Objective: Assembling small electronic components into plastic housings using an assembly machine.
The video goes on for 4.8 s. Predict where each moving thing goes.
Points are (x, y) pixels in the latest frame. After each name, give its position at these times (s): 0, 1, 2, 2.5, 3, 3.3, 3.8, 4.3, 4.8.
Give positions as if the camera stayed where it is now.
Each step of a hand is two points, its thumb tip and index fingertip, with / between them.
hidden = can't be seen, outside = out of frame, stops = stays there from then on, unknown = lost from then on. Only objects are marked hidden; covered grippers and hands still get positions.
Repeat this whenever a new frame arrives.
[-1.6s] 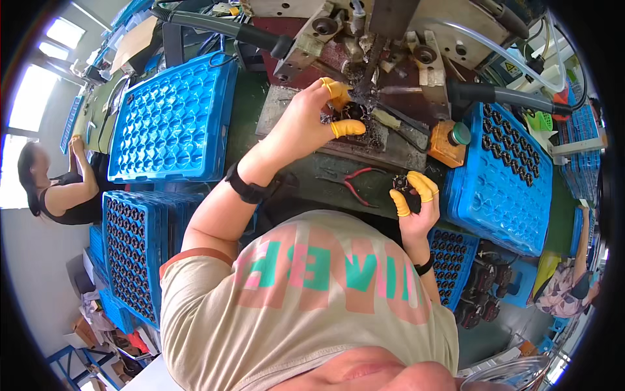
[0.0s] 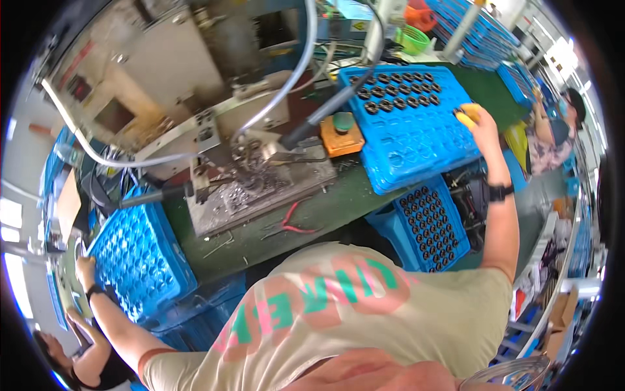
round black component: hidden hidden hidden (254, 174) (318, 173) (334, 174) (334, 170) (339, 135) (338, 139)
round black component: hidden (147, 247) (170, 246) (177, 247) (248, 182) (250, 178) (252, 176) (247, 184) (247, 184)
left hand: (90, 261)/(86, 262) (157, 257)/(135, 238) (182, 253)/(164, 238) (190, 253)/(173, 237) (264, 189)/(242, 168) (266, 185)/(242, 168) (270, 187)/(242, 165) (244, 197)/(212, 170) (139, 301)/(115, 321)
right hand: (458, 116)/(462, 108) (335, 205)/(328, 196) (320, 204)/(313, 197) (263, 186)/(259, 155) (318, 185)/(323, 158) (332, 186)/(339, 160) (329, 183)/(339, 158) (334, 144)/(339, 126) (336, 147)/(343, 127)

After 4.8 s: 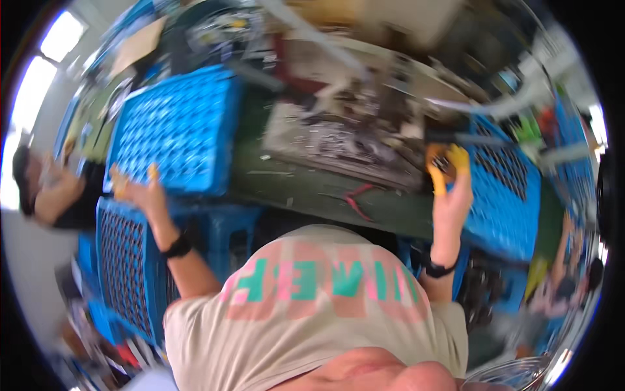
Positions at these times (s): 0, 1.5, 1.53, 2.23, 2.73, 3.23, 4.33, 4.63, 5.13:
empty blue plastic tray: (174, 132) (135, 119) (132, 119) (174, 11) (219, 12) (200, 43) stops
left hand: (152, 164)/(115, 167) (108, 150)/(106, 137) (106, 150)/(104, 137) (146, 17)/(152, 14) (169, 12)/(182, 18) (239, 274)/(245, 275) (259, 283)/(257, 284) (250, 287)/(247, 286) (212, 245)/(216, 237)
right hand: (437, 168)/(453, 157) (490, 190)/(493, 180) (490, 189)/(493, 180) (490, 190)/(492, 181) (489, 196)/(492, 184) (492, 180)/(499, 170) (511, 185)/(521, 177) (501, 185)/(515, 174) (403, 205)/(421, 187)

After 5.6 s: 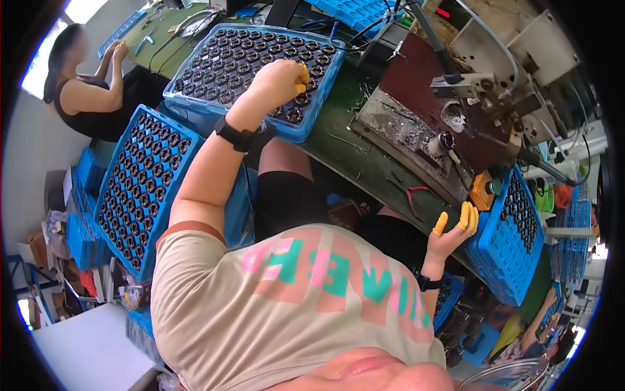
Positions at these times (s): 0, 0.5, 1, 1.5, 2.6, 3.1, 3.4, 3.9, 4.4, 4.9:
round black component: (446, 141) (446, 141) (458, 147) (463, 179) (460, 174) (442, 165) (445, 170) (452, 169) stops
round black component: hidden (300, 68) (412, 133) (437, 140) (443, 140) stops
left hand: (303, 88)/(305, 81) (303, 74)/(301, 58) (420, 145)/(430, 118) (442, 157)/(439, 125) (433, 142)/(439, 122) (429, 141)/(441, 128) (430, 143)/(441, 127) (434, 146)/(446, 134) stops
right hand: (445, 212)/(467, 204) (458, 199)/(469, 188) (445, 158)/(465, 146) (447, 187)/(464, 174) (439, 184)/(457, 164) (423, 175)/(444, 156) (425, 180)/(443, 160) (431, 179)/(450, 160) stops

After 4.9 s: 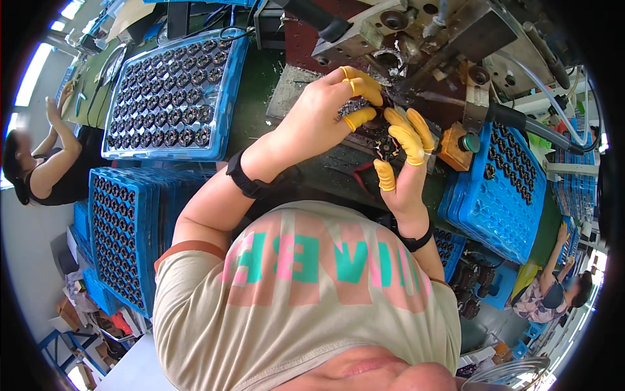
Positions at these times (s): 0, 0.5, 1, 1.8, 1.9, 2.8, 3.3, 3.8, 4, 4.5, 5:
round black component: (388, 148) (392, 147) (384, 147) (378, 147) (379, 148) (386, 149) (378, 148) (377, 148) (376, 144) (416, 156) (455, 156)
left hand: (372, 115)/(376, 101) (368, 108)/(372, 95) (366, 105)/(369, 94) (360, 109)/(366, 94) (363, 108)/(370, 93) (359, 105)/(367, 93) (353, 112)/(366, 97) (354, 112)/(370, 97) (353, 112)/(369, 98) (385, 125)/(379, 83) (389, 133)/(380, 86)
right hand: (371, 161)/(392, 128) (376, 160)/(396, 127) (368, 160)/(389, 127) (362, 157)/(384, 129) (362, 159)/(385, 129) (366, 160)/(390, 128) (361, 160)/(384, 129) (361, 157)/(382, 131) (360, 154)/(382, 127) (398, 163)/(423, 137) (444, 156)/(465, 144)

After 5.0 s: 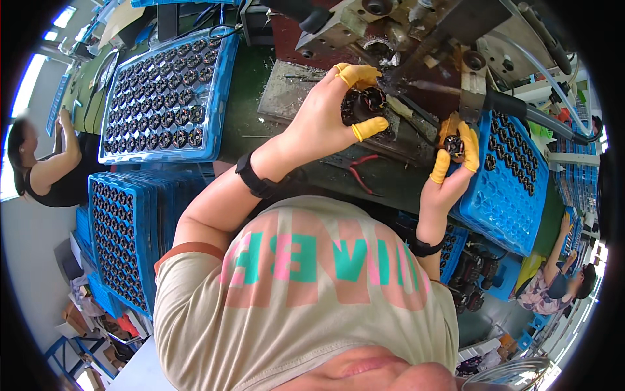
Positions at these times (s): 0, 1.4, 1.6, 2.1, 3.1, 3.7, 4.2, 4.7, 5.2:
round black component: (453, 147) (494, 167) (494, 165) hidden hidden hidden hidden hidden (499, 170)
round black component: hidden hidden hidden (168, 105) (203, 96) (199, 98) (169, 121) (187, 109) (187, 116)
left hand: (383, 125)/(372, 77) (177, 122)/(173, 105) (175, 123)/(171, 107) (176, 112)/(164, 95) (214, 106)/(201, 85) (208, 104)/(194, 87) (178, 121)/(164, 104) (202, 104)/(193, 87) (201, 105)/(194, 92)
right hand: (442, 147)/(464, 134) (496, 181)/(505, 172) (495, 181)/(499, 172) (498, 184)/(502, 172) (501, 183)/(505, 170) (501, 182)/(509, 172) (505, 181)/(512, 172) (493, 158)/(500, 145) (425, 121)/(430, 114)

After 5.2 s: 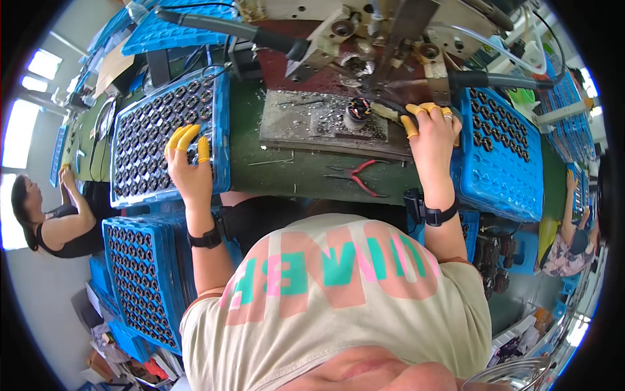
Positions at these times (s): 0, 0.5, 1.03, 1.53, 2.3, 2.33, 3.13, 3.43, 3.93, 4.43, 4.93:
round black component: (193, 152) (187, 155) (179, 157) stops
metal hex key: (271, 162) (271, 162) (281, 162) hidden hidden hidden (473, 89) (474, 86) (426, 89) (375, 60) (382, 27)
left hand: (205, 141)/(197, 130) (232, 149)/(228, 139) (268, 170)/(267, 164) (341, 174)/(344, 161) (314, 72)/(301, 26) (314, 72)/(299, 25) (306, 84)/(290, 9) (306, 80)/(295, 6) (316, 69)/(305, 1) (311, 76)/(315, 0) (308, 67)/outside
right hand: (410, 119)/(413, 111) (414, 141)/(419, 134) (411, 152)/(414, 144) (352, 182)/(352, 152) (432, 152)/(441, 137) (435, 151)/(445, 136) (470, 101)/(474, 90) (471, 99)/(474, 91) (425, 155)/(423, 124) (397, 134)/(382, 110) (423, 94)/(395, 72)

